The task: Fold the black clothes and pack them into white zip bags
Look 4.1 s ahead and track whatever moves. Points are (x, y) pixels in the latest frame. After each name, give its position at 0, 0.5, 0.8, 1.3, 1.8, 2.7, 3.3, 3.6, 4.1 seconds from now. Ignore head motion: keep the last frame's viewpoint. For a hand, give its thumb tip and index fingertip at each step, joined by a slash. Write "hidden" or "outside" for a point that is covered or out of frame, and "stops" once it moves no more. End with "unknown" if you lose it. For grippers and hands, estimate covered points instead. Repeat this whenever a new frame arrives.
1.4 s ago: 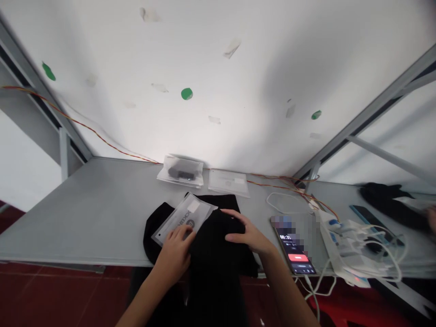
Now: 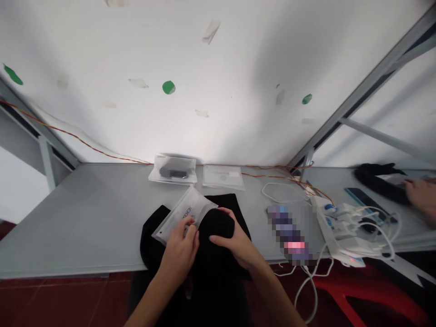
translucent white zip bag with logo: (185, 216) (189, 218) (187, 216) (191, 211) (193, 218) (203, 202) (205, 205) (205, 205) (213, 218)
folded black garment: (215, 232) (218, 225) (216, 222) (214, 223) (210, 224) (209, 212) (207, 218) (206, 215) (213, 213)
left hand: (195, 232)/(198, 234) (202, 234)/(206, 235) (200, 234)/(205, 233) (198, 235)/(203, 238) (205, 241)/(210, 246) (204, 233)/(207, 233) (193, 228)/(199, 206) (197, 217)/(205, 205) (202, 205)/(203, 196)
right hand: (212, 238)/(220, 209) (213, 222)/(221, 209) (213, 220)/(222, 205) (216, 220)/(218, 206) (212, 215)/(210, 208) (213, 207)/(213, 194) (213, 227)/(214, 203) (212, 215)/(212, 208) (227, 207)/(225, 201)

